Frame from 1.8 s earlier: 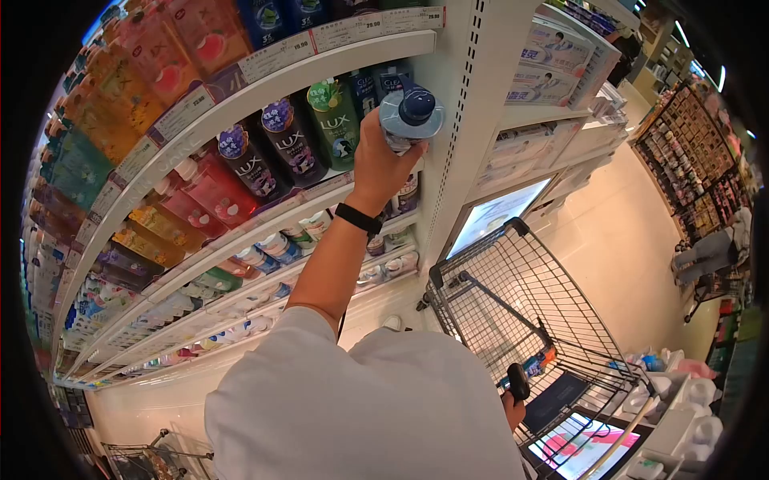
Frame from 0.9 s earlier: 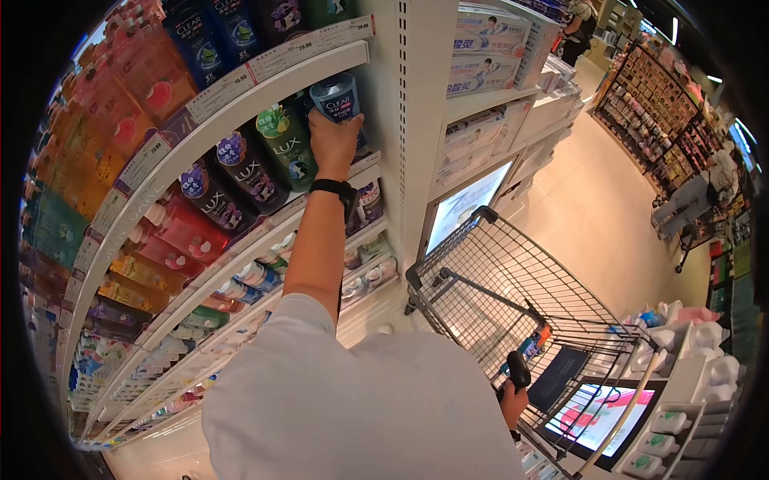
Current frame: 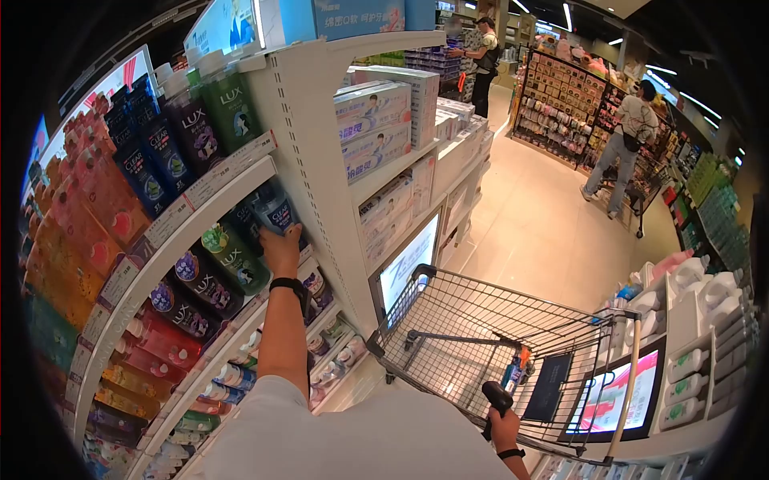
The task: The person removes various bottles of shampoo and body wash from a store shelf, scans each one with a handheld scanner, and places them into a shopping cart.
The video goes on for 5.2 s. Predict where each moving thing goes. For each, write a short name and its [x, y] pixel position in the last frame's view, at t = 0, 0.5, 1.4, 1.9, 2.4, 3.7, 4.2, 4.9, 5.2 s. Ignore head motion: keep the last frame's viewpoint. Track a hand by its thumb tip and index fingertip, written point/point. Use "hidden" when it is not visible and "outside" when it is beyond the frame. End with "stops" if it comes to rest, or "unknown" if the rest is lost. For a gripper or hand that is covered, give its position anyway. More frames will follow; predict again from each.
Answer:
teal Clear shampoo bottle: [513, 373] [513, 373] [513, 373] [518, 380] [509, 381] [254, 241] [259, 235] [262, 237] [260, 228]
black handheld barcode scanner: [496, 398] [496, 400] [531, 414] [528, 415] [527, 417] [487, 367] [487, 376] [453, 346] [388, 305]
left hand: [298, 227]/[261, 226] [299, 230]/[269, 224] [494, 381]/[486, 372] [519, 392]/[502, 378] [517, 386]/[503, 379] [279, 255]/[246, 243] [281, 248]/[246, 242] [277, 252]/[242, 248] [269, 249]/[239, 243]
right hand: [492, 410]/[495, 412] [492, 413]/[496, 414] [524, 427]/[528, 427] [525, 427]/[534, 425] [525, 422]/[534, 419] [489, 380]/[486, 379] [486, 389]/[484, 389] [456, 366]/[452, 360] [396, 326]/[387, 317]

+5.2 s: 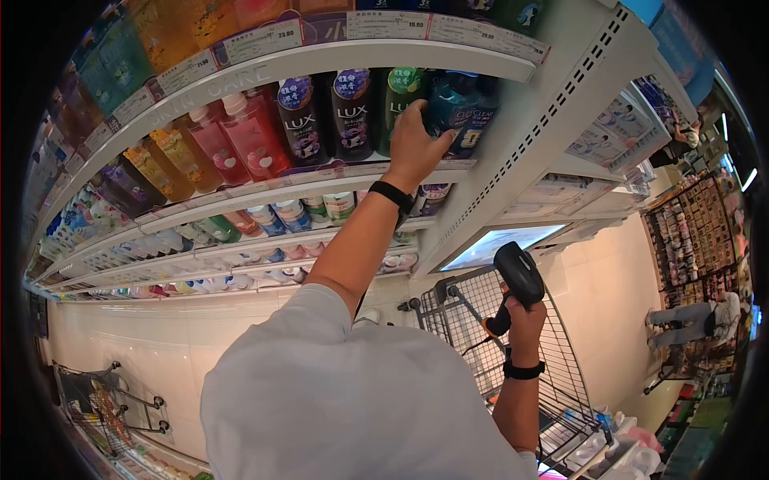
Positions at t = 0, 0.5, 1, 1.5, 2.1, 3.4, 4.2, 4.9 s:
teal Clear shampoo bottle: [454, 109] [457, 113] [444, 116] [381, 133] [372, 195] [435, 237] [466, 149] [449, 118]
black handheld barcode scanner: [518, 276] [508, 192] [521, 181] [447, 147] [437, 151] [486, 193] [540, 112] [483, 88]
left hand: [450, 134]/[423, 104] [458, 143]/[435, 106] [446, 147]/[422, 109] [392, 172]/[386, 144] [377, 238]/[369, 190] [443, 255]/[433, 205] [422, 141]/[429, 126] [405, 143]/[415, 133]
right hand: [509, 300]/[506, 285] [506, 221]/[498, 205] [507, 201]/[504, 191] [440, 170]/[450, 154] [435, 173]/[444, 161] [489, 231]/[475, 191] [524, 145]/[519, 106] [471, 116]/[486, 76]

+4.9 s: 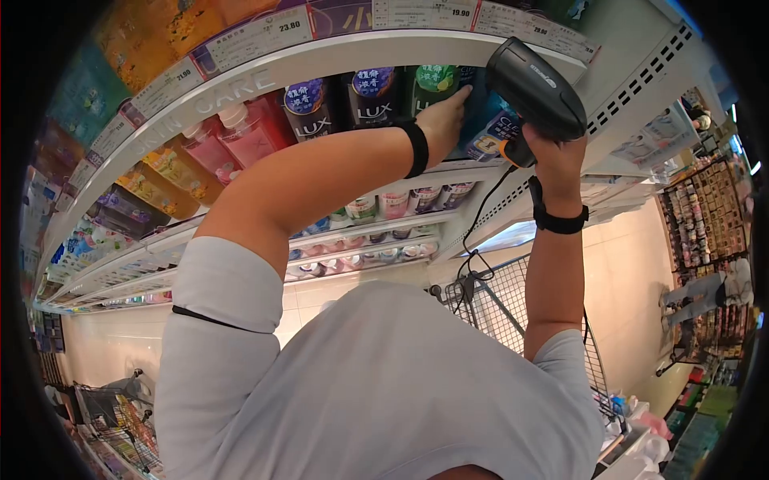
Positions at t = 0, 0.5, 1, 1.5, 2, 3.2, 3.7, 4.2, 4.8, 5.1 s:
teal Clear shampoo bottle: [495, 125] [474, 129] [466, 128] [472, 112] [468, 113] [468, 113] hidden hidden hidden hidden
black handheld barcode scanner: [536, 94] [510, 106] [494, 107] [512, 176] [511, 236] [525, 421] outside outside hidden hidden
wire shopping cart: [511, 318] [511, 318] [511, 318] [511, 318] [511, 318] [534, 376] [468, 443] outside outside [150, 471]
left hand: [434, 143]/[444, 129] [460, 139]/[459, 114] [451, 140]/[448, 118] [442, 163]/[467, 143] [446, 166]/[454, 150] [466, 333]/[476, 325] [401, 401]/[402, 393] [303, 472]/[304, 465] [161, 468]/[157, 459] [146, 449]/[136, 436]
right hand: [523, 126]/[538, 78] [493, 132]/[519, 78] [484, 132]/[502, 82] [503, 201]/[505, 178] [506, 257]/[503, 246] [518, 426]/[515, 423] outside outside unknown

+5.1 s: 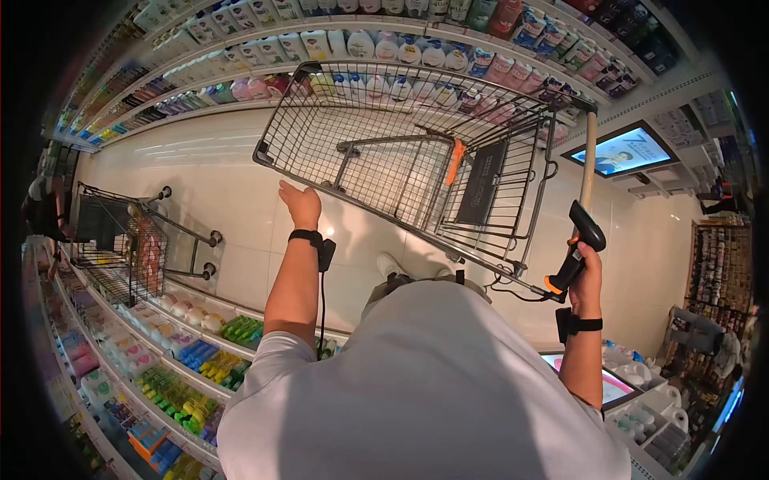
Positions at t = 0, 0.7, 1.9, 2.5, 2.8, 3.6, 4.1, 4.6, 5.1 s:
black handheld barcode scanner: [585, 229] [320, 139] [262, 50] [292, 48] [324, 44] [354, 39] [240, 27] [252, 87] [248, 129]
wire shopping cart: [421, 162] [259, 102] [212, 61] [216, 75] [232, 60] [237, 58] [210, 68] [220, 65] [238, 71]
left hand: [312, 187]/[284, 176] [246, 165]/[248, 169] [208, 129]/[191, 121] [231, 131]/[228, 131] [253, 132]/[248, 136] [196, 128]/[193, 136] [189, 148]/[197, 135] [176, 131]/[180, 133] [181, 137]/[185, 142]
right hand: [582, 244]/[576, 236] [335, 153]/[342, 146] [269, 53]/[272, 55] [300, 54]/[303, 56] [334, 54]/[332, 51] [358, 48]/[367, 51] [219, 43]/[237, 50] [230, 106]/[255, 118] [236, 142]/[262, 148]

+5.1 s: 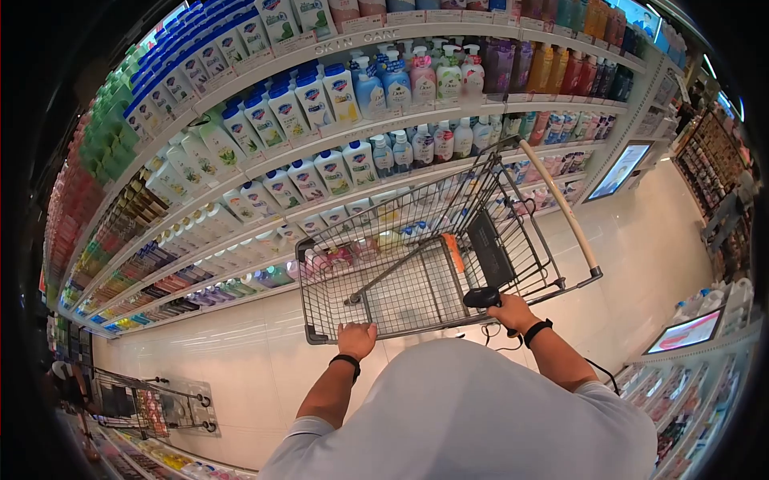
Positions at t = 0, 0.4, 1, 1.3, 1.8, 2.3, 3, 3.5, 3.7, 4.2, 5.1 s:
black handheld barcode scanner: [483, 299] [499, 297] [471, 302] [494, 299] [530, 286] [549, 273] [528, 274] [511, 275] [505, 279] [504, 279] [507, 258]
wire shopping cart: [430, 254] [440, 259] [476, 245] [488, 242] [513, 241] [528, 232] [536, 230] [537, 234] [535, 227] [541, 231] [544, 233]
left hand: [373, 325]/[369, 329] [388, 324]/[381, 331] [429, 310]/[423, 306] [404, 316]/[395, 301] [442, 314]/[439, 301] [463, 294]/[462, 283] unknown
right hand: [490, 311]/[498, 308] [504, 311]/[510, 307] [478, 317]/[487, 314] [495, 315]/[501, 304] [533, 299]/[535, 289] [550, 285]/[551, 280] [531, 286]/[533, 281] [514, 287]/[518, 284] [510, 290]/[512, 284] [511, 290]/[515, 284] [504, 267]/[507, 270]

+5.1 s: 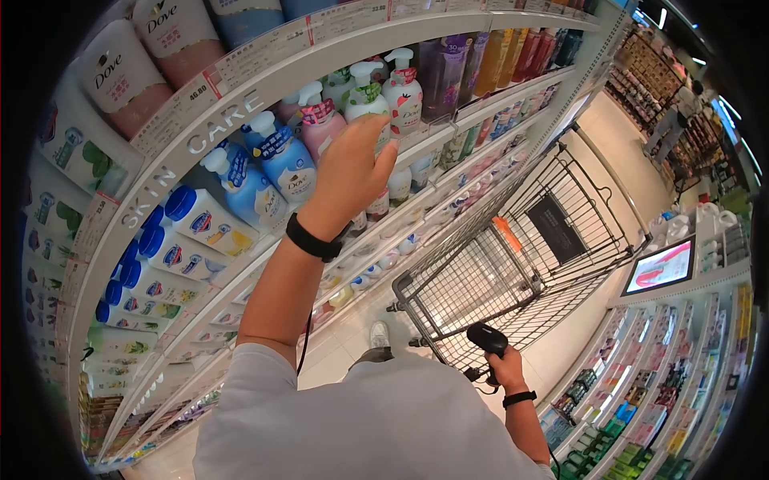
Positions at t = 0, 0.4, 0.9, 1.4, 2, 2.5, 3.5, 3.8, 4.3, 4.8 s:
black handheld barcode scanner: [488, 340] [497, 354] [510, 354] [527, 340] [516, 345] [512, 356] [503, 355] [492, 350] [488, 352] [534, 338]
white and red Dove pump bottle: [402, 97] [410, 105] [420, 103] [488, 201] [482, 288] [464, 302] [459, 291] [473, 275] stops
white and green Dove pump bottle: [365, 101] [365, 101] [365, 101] [365, 101] [365, 101] [365, 101] [365, 101] [365, 101] [377, 105] [448, 120]
left hand: [392, 143]/[387, 120] [405, 59]/[402, 37] [432, 68]/[430, 58] [501, 154]/[497, 124] [489, 252]/[483, 233] [473, 287]/[466, 273] [448, 290]/[445, 283] [426, 152]/[413, 119] [413, 63]/[392, 44] [471, 69]/[461, 39]
right hand: [487, 355]/[491, 350] [492, 372]/[494, 366] [506, 372]/[507, 366] [520, 362]/[518, 354] [508, 371]/[508, 355] [505, 376]/[504, 366] [498, 372]/[498, 368] [488, 367]/[488, 362] [486, 369]/[484, 363] [529, 360]/[524, 347]

